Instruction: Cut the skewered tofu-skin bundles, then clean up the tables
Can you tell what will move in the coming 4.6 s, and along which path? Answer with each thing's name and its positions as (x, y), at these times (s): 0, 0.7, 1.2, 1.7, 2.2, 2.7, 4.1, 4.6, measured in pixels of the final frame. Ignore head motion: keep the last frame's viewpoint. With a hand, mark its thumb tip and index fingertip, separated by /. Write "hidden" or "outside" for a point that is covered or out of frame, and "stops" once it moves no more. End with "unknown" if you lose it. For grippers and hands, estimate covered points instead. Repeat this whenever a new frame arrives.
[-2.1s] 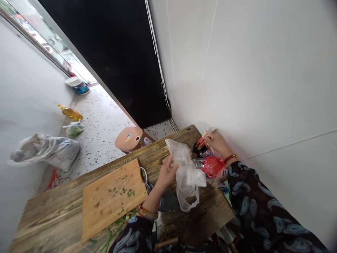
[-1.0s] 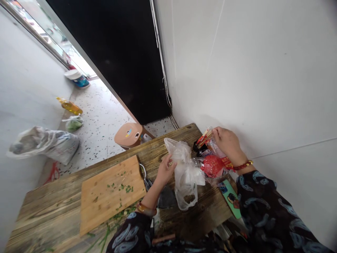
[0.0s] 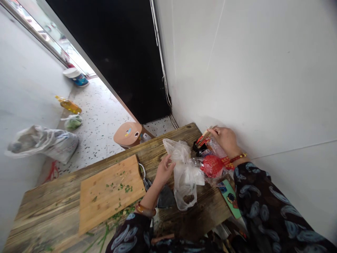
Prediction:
gray cleaning cloth: (166, 197) (166, 197) (166, 197) (166, 197) (142, 213) outside (150, 191) (141, 197)
clear plastic bag with red print: (213, 162) (217, 164) (220, 165) (222, 163) (219, 164) stops
left hand: (176, 163)/(173, 156) (182, 167)/(177, 157) (195, 176)/(191, 161) (101, 237)/(108, 229) outside outside outside outside/(77, 251)

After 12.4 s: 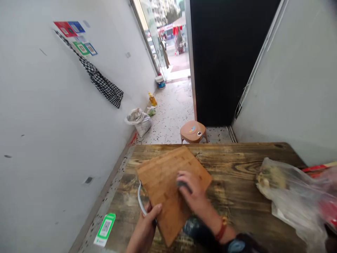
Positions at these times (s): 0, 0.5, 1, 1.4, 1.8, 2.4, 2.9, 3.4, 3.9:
wooden cutting board: (173, 190) (174, 186) (175, 182) (214, 161) (228, 168) (241, 172) stops
cleaver with wooden handle: (197, 231) (197, 231) (197, 231) (197, 231) (197, 231) (197, 231) (212, 232) (182, 214) (159, 200)
gray cleaning cloth: (184, 186) (173, 172) (242, 206) (237, 213) (263, 217) outside (281, 249) (224, 217) (243, 237)
right hand: (184, 191)/(180, 180) (178, 178)/(173, 171) (239, 189)/(233, 187) (233, 188)/(229, 180) (254, 194)/(249, 189) (291, 240)/(294, 236) (275, 251)/(281, 235) (236, 225)/(226, 209) (245, 247)/(239, 228)

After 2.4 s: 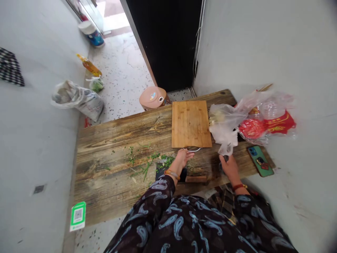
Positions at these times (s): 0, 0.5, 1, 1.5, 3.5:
cleaver with wooden handle: (182, 175) (176, 176) (149, 176) (116, 178) (43, 210)
gray cleaning cloth: (224, 162) (216, 163) (179, 162) (195, 168) (139, 158)
green vegetable scraps: (157, 162) (157, 162) (157, 162) (157, 162) (99, 169)
left hand: (189, 148)/(189, 150) (199, 185)/(200, 176) (166, 186)/(168, 185) (107, 192)/(99, 193) outside
right hand: (220, 156)/(223, 153) (213, 166)/(216, 156) (188, 163)/(180, 156) (196, 173)/(192, 164) (141, 162)/(140, 154)

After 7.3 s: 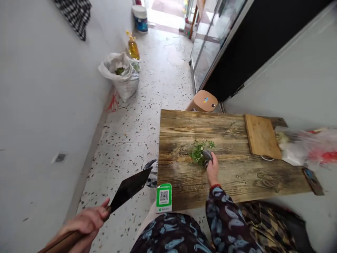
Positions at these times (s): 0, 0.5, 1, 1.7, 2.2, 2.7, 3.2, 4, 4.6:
cleaver with wooden handle: hidden hidden (168, 182) (113, 235) outside outside outside (30, 248) (114, 184)
gray cleaning cloth: (207, 156) (208, 135) (201, 128) (187, 152) (202, 176) (204, 191) (184, 199) (184, 196) (209, 164)
green vegetable scraps: (199, 152) (198, 149) (194, 156) (187, 164) (184, 173) (184, 170) (184, 170) (184, 170) (185, 166)
right hand: (212, 159)/(212, 151) (210, 142)/(208, 135) (204, 133)/(202, 127) (194, 156)/(188, 151) (204, 182)/(203, 173) (203, 197)/(205, 186) (180, 206)/(186, 194) (186, 205)/(188, 193) (206, 171)/(209, 163)

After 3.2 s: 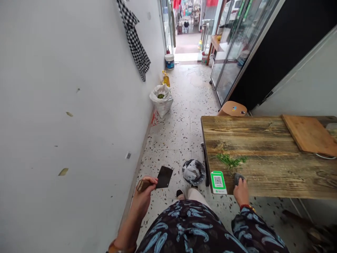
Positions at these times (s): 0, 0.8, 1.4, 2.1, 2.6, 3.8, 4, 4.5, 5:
cleaver with wooden handle: (161, 179) (174, 163) (199, 144) (197, 137) (181, 134) (177, 133) (178, 132) (176, 131) (174, 133)
gray cleaning cloth: (238, 179) (239, 174) (256, 151) (247, 160) (241, 155) (238, 144) (220, 142) (210, 141) (216, 151)
green vegetable scraps: (231, 161) (231, 161) (229, 158) (222, 157) (222, 157) (216, 148) (211, 147) (199, 140) hidden
left hand: (156, 183)/(153, 182) (167, 166)/(164, 164) (195, 144)/(191, 143) (192, 137)/(190, 135) (176, 134)/(174, 132) (172, 133)/(170, 132) (174, 132)/(172, 131) (171, 131)/(169, 130) (170, 132)/(168, 131)
right hand: (235, 184)/(239, 176) (242, 180)/(242, 173) (255, 157)/(256, 151) (244, 164)/(248, 160) (239, 159)/(243, 155) (235, 148)/(237, 143) (221, 147)/(221, 141) (211, 145)/(213, 140) (214, 156)/(216, 151)

